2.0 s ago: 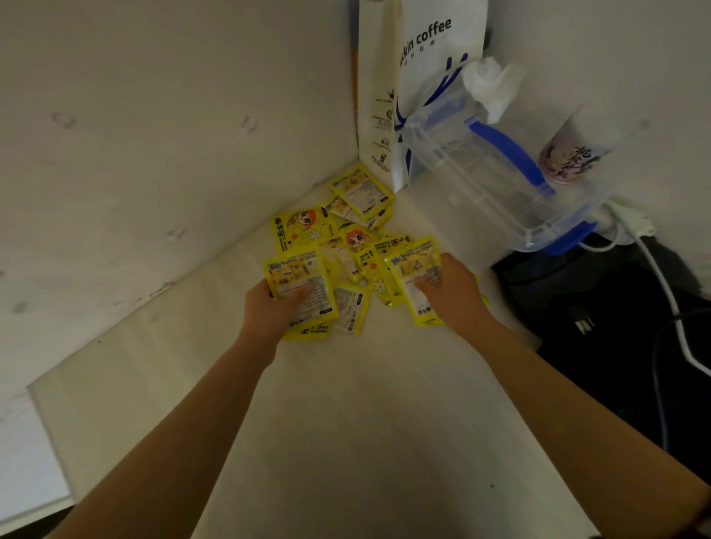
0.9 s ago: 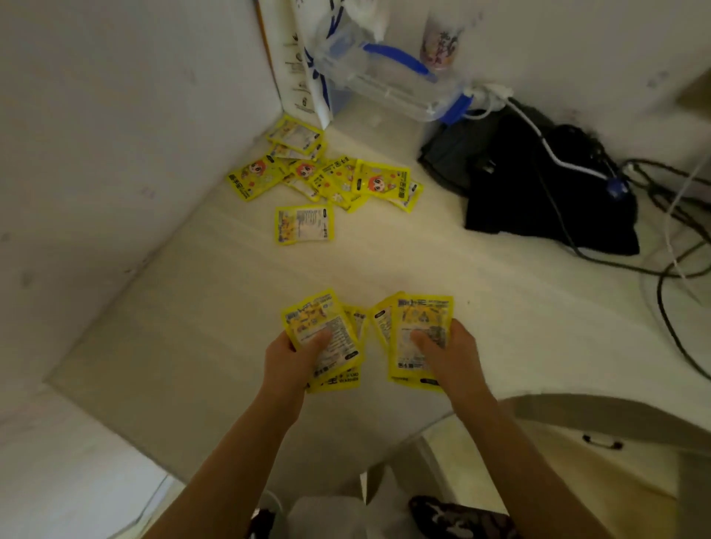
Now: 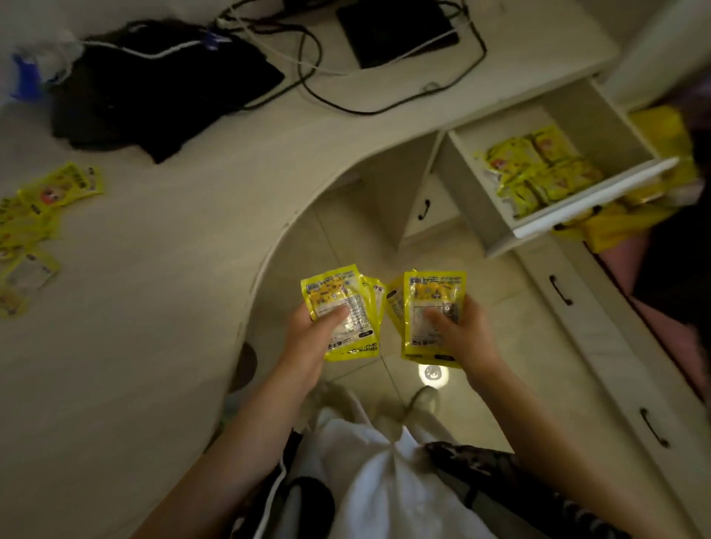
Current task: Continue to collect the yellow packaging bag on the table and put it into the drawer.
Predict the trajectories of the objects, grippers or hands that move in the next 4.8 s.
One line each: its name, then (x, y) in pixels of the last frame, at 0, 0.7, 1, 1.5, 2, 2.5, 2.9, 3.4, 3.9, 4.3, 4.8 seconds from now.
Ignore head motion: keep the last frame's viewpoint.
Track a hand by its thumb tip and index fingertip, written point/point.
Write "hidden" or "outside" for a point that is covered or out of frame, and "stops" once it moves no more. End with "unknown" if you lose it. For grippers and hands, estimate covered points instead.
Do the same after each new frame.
bunch of yellow packets: (343, 311) (525, 288) (546, 229) (544, 172) (562, 159) (528, 148) (504, 145) (503, 134) stops
bunch of yellow packets: (430, 316) (638, 320) (665, 245) (663, 166) (663, 127) (599, 117) (549, 124) stops
left hand: (348, 310)/(345, 300) (549, 283)/(543, 273) (569, 220)/(563, 213) (567, 158)/(554, 154) (585, 144)/(570, 144) (546, 130)/(529, 138) (515, 128)/(500, 137) (520, 146)/(508, 146) (573, 160)/(561, 157) (578, 229)/(563, 224) (523, 368)/(499, 361)
right hand: (427, 311)/(430, 302) (641, 312)/(650, 306) (672, 234)/(681, 232) (671, 150)/(671, 155) (668, 115)/(662, 117) (600, 107)/(596, 110) (554, 117)/(554, 120) (590, 121)/(586, 127) (606, 134)/(590, 137) (592, 185)/(573, 188) (528, 286)/(509, 288)

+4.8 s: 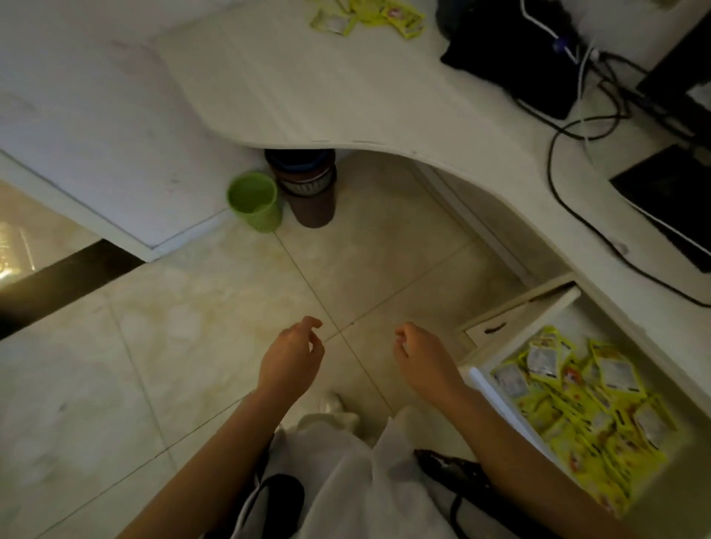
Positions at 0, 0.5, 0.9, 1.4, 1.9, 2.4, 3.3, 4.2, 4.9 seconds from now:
bunch of yellow packets: (332, 22) (332, 22) (332, 22) (332, 22) (332, 22) (332, 22) (323, 23) outside outside
bunch of yellow packets: (401, 18) (401, 18) (401, 18) (401, 18) (401, 18) (401, 18) (393, 29) (403, 35) (400, 39)
left hand: (317, 334)/(321, 318) (257, 238)/(260, 226) (263, 144)/(263, 136) (270, 69)/(271, 64) (290, 13)/(295, 11) (320, 4)/(325, 0) (322, 23)/(321, 12) outside outside
right hand: (398, 336)/(396, 328) (333, 226)/(337, 218) (328, 139)/(330, 135) (333, 58)/(336, 59) (347, 11)/(353, 14) outside (386, 21)/(399, 8) (395, 24)/(411, 18) (396, 28)/(409, 19)

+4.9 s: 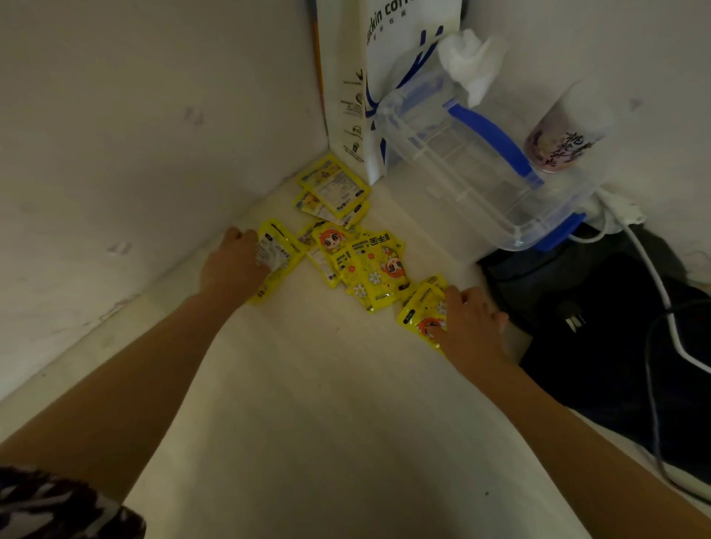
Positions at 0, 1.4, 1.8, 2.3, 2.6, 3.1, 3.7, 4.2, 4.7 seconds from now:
bunch of yellow packets: (272, 256) (335, 274) (339, 291) (307, 335) (304, 383) (296, 528) outside outside outside
bunch of yellow packets: (430, 315) (393, 272) (396, 295) (419, 326) (431, 386) outside outside outside outside
left hand: (265, 266)/(251, 246) (353, 274)/(342, 262) (353, 288)/(342, 277) (318, 330)/(308, 318) (311, 378)/(306, 364) (304, 528)/(309, 508) outside outside outside
right hand: (428, 322)/(447, 297) (381, 269)/(407, 258) (384, 295)/(407, 282) (407, 326)/(430, 315) (416, 386)/(435, 366) outside outside outside outside

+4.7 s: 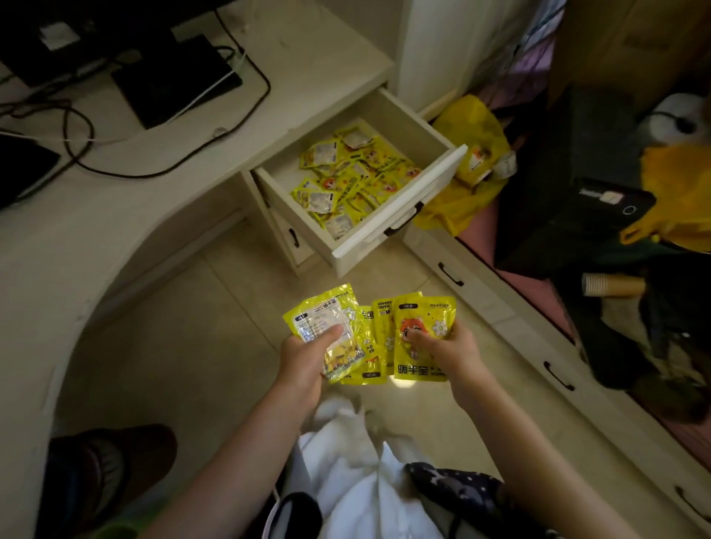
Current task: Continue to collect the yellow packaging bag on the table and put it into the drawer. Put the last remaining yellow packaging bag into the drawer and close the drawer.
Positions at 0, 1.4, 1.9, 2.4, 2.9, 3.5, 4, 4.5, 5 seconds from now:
bunch of yellow packets: (334, 335) (343, 173) (310, 173) (297, 180) (298, 171) (298, 171) (298, 171) (298, 171) hidden
bunch of yellow packets: (418, 337) (403, 132) (355, 141) (342, 148) (341, 147) (341, 147) (341, 147) (341, 147) hidden
left hand: (344, 331)/(337, 325) (351, 154)/(337, 169) (314, 155)/(304, 173) (296, 167)/(291, 178) (311, 176)/(310, 166) (346, 204)/(341, 203) (323, 298)/(313, 295) (240, 435)/(228, 431) (66, 468)/(63, 465)
right hand: (404, 334)/(417, 321) (395, 125)/(397, 123) (346, 133)/(359, 134) (331, 138)/(343, 138) (369, 127)/(369, 132) (367, 163)/(361, 169) (329, 247)/(320, 248) (244, 338)/(235, 339) (89, 379)/(85, 378)

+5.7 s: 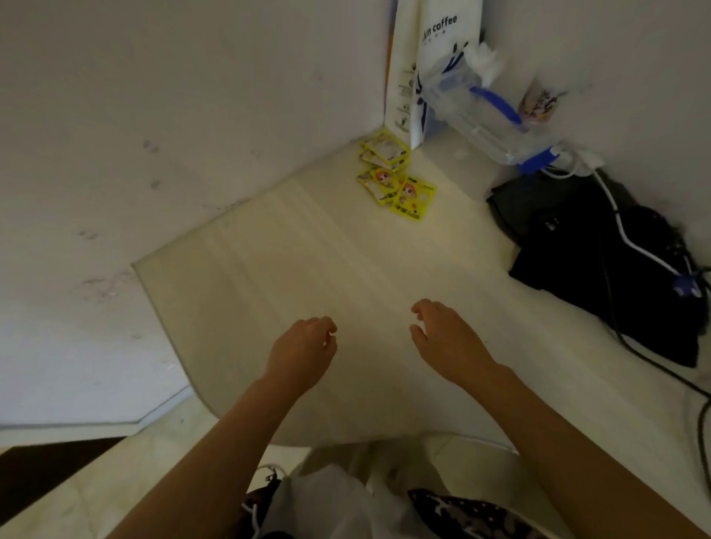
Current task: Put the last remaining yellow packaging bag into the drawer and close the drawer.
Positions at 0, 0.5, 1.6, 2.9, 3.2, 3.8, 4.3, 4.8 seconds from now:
bunch of yellow packets: (379, 184) (379, 184) (371, 181) (353, 184) (359, 175) (381, 201) (355, 203) (370, 172)
bunch of yellow packets: (412, 198) (412, 198) (412, 193) (421, 180) (400, 137) (382, 148) (392, 177) (429, 185)
left hand: (332, 329)/(334, 323) (337, 234)/(339, 231) (373, 183)/(353, 185) (345, 187)/(341, 180) (352, 177)/(355, 172) (379, 200)/(367, 187) (353, 204)/(343, 195) (376, 178)/(360, 166)
right hand: (412, 319)/(413, 305) (406, 240)/(410, 232) (402, 191)/(431, 183) (415, 180)/(425, 178) (395, 140)/(406, 144) (383, 153)/(392, 147) (391, 188)/(399, 186) (422, 190)/(435, 181)

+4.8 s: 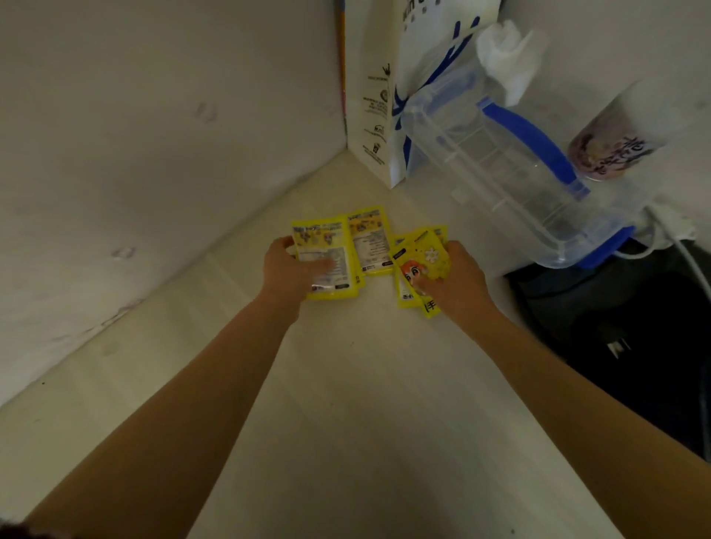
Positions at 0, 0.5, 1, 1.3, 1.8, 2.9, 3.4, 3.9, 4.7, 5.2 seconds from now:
bunch of yellow packets: (328, 257) (358, 233) (345, 263) (334, 330) outside outside outside outside outside outside
bunch of yellow packets: (421, 268) (415, 248) (416, 284) (431, 350) outside outside outside hidden outside outside
left hand: (337, 266)/(312, 243) (368, 234)/(359, 224) (355, 264)/(347, 255) (338, 334)/(336, 322) outside outside outside outside outside outside
right hand: (411, 275)/(429, 254) (413, 251)/(427, 239) (418, 283)/(428, 271) (432, 345)/(444, 329) outside outside unknown

